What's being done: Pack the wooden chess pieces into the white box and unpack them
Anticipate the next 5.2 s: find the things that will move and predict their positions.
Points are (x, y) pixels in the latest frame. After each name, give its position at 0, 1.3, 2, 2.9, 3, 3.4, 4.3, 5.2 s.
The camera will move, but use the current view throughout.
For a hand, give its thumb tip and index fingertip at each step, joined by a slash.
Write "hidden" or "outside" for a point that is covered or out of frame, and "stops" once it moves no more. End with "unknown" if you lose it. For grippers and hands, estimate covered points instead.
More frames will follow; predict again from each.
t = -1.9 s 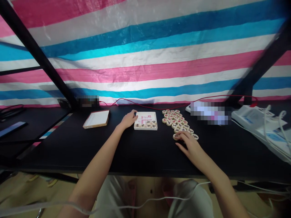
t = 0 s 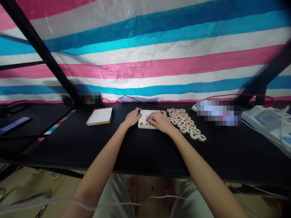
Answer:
round wooden chess piece: (202, 137) (207, 142) (190, 138) (143, 115) (142, 116) (142, 118) (143, 121) hidden
right hand: (148, 119)/(148, 121) (206, 144)/(205, 141) (194, 139)/(191, 135) (142, 118)/(140, 116) (142, 117)/(139, 116) (145, 119)/(141, 119) (143, 121)/(144, 122) (148, 115)/(147, 116)

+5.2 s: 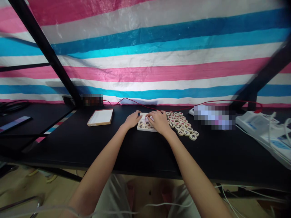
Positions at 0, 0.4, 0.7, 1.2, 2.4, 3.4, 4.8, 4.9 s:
round wooden chess piece: (193, 136) (193, 137) (192, 137) (182, 132) (159, 121) hidden hidden hidden
round wooden chess piece: (196, 133) (196, 133) (196, 133) (196, 133) (196, 133) (169, 112) (173, 120) (173, 120)
right hand: (148, 117)/(147, 118) (166, 121)/(165, 121) (193, 142)/(190, 135) (182, 134)/(180, 129) (159, 119)/(159, 122) (170, 116)/(170, 114) (172, 128)/(170, 125) (178, 134)/(173, 129)

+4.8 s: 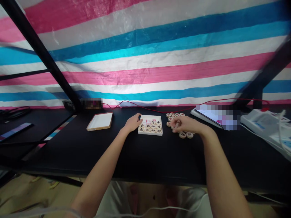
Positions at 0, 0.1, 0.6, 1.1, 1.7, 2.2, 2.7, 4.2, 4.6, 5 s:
round wooden chess piece: (173, 124) (173, 124) (172, 124) (172, 124) (161, 120) (150, 120) (149, 122) hidden hidden hidden
round wooden chess piece: (183, 135) (183, 135) (183, 135) (183, 135) (183, 135) (183, 135) (183, 135) (182, 139) (149, 119) (145, 120)
right hand: (174, 131)/(171, 127) (179, 137)/(174, 131) (174, 131)/(172, 127) (172, 128)/(171, 123) (161, 122)/(162, 120) (149, 122)/(149, 120) (152, 120)/(151, 121) (180, 139)/(178, 137) (149, 120)/(147, 118) (145, 122)/(143, 119)

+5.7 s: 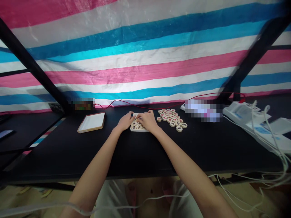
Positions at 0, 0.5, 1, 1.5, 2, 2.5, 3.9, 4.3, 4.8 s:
round wooden chess piece: (179, 128) (179, 128) (181, 132) (152, 115) (153, 119) hidden hidden hidden hidden
round wooden chess piece: hidden hidden hidden hidden hidden hidden (166, 118) (148, 114) (149, 116)
right hand: (137, 119)/(137, 119) (149, 114)/(146, 114) (180, 134)/(177, 131) (152, 116)/(151, 113) (152, 117)/(152, 117) (158, 114)/(157, 116) (164, 122)/(165, 119) (148, 115)/(148, 112) (150, 116)/(149, 116)

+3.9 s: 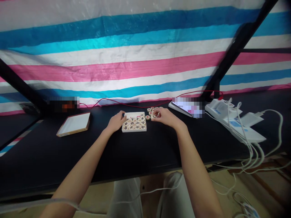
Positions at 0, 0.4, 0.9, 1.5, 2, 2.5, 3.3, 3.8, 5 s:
round wooden chess piece: (171, 122) (171, 122) (171, 122) (171, 122) (170, 121) (136, 113) hidden hidden hidden
round wooden chess piece: (154, 116) (136, 112) (137, 115) hidden hidden hidden hidden hidden hidden
right hand: (152, 120)/(153, 117) (136, 114)/(136, 110) (138, 115)/(137, 114) (168, 123)/(169, 119) (170, 122)/(170, 119) (135, 113)/(135, 111) (134, 115)/(134, 116) (151, 112)/(149, 110) (129, 115)/(131, 114)

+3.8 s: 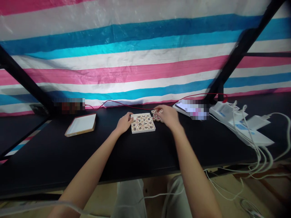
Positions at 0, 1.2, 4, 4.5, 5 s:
right hand: (156, 113)/(154, 112) (134, 117)/(136, 116) unknown

